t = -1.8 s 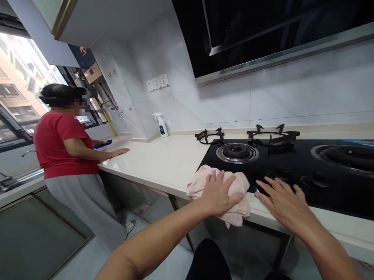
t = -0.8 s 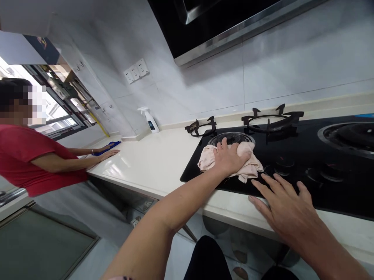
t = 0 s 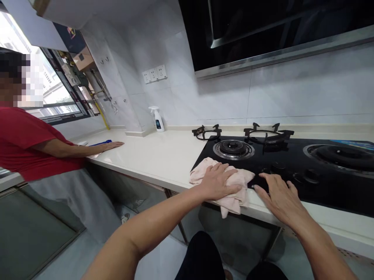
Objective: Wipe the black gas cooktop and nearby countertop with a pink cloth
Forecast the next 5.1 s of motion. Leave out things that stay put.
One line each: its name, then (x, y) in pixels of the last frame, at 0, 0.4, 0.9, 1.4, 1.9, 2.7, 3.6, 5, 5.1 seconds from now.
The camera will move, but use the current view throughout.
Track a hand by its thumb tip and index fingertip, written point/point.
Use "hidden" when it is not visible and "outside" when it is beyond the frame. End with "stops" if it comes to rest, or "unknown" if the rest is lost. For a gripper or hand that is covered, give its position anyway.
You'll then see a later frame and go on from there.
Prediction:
pink cloth: (223, 184) (175, 172) (191, 182) (228, 190) (228, 188) (229, 189) (210, 181) (205, 181) (208, 183)
left hand: (242, 188)/(237, 171) (190, 168)/(184, 160) (208, 180)/(200, 166) (252, 197)/(242, 173) (251, 196)/(243, 173) (198, 174)/(196, 166) (191, 166)/(192, 161) stops
right hand: (260, 185)/(259, 177) (257, 188)/(257, 177) (257, 192)/(257, 180) (260, 193)/(258, 181) (260, 191)/(259, 181) (264, 188)/(263, 179) (195, 171)/(194, 166) (190, 173)/(193, 168) (199, 178)/(199, 170)

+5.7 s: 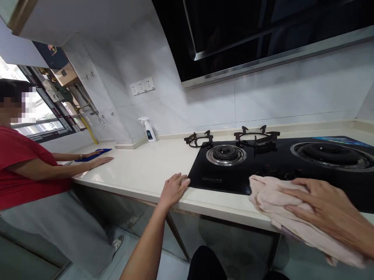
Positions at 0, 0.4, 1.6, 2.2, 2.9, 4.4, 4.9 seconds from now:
pink cloth: (298, 214) (298, 210) (236, 209) (322, 226) (211, 204) hidden hidden
right hand: (284, 204)/(275, 191) (280, 209)/(274, 194) (243, 225)/(230, 203) (330, 239)/(311, 209) (202, 216)/(196, 196) unknown

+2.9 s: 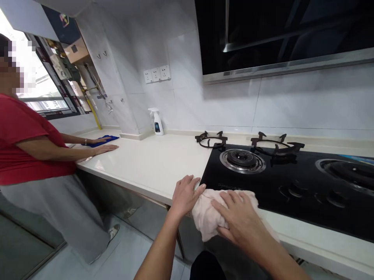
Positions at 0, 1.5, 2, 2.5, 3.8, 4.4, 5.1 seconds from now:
pink cloth: (225, 212) hidden hidden (319, 245) (228, 211) (241, 188) (240, 200)
left hand: (203, 186)/(201, 179) (200, 183)/(198, 179) (201, 184)/(199, 179) (202, 185)/(199, 178) (199, 184)/(199, 180) (200, 184)/(200, 181) (212, 188)/(210, 178)

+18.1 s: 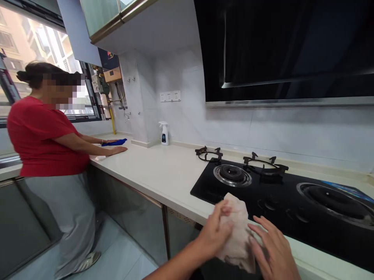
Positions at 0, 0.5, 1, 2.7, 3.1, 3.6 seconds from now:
pink cloth: (235, 232) (198, 206) (217, 214) outside (346, 246) hidden
left hand: (231, 227)/(230, 204) (185, 183)/(186, 181) (185, 183)/(186, 182) (188, 185)/(186, 183) stops
right hand: (251, 241)/(249, 226) (189, 226)/(187, 199) (208, 230)/(209, 210) outside (317, 213)/(308, 204) unknown

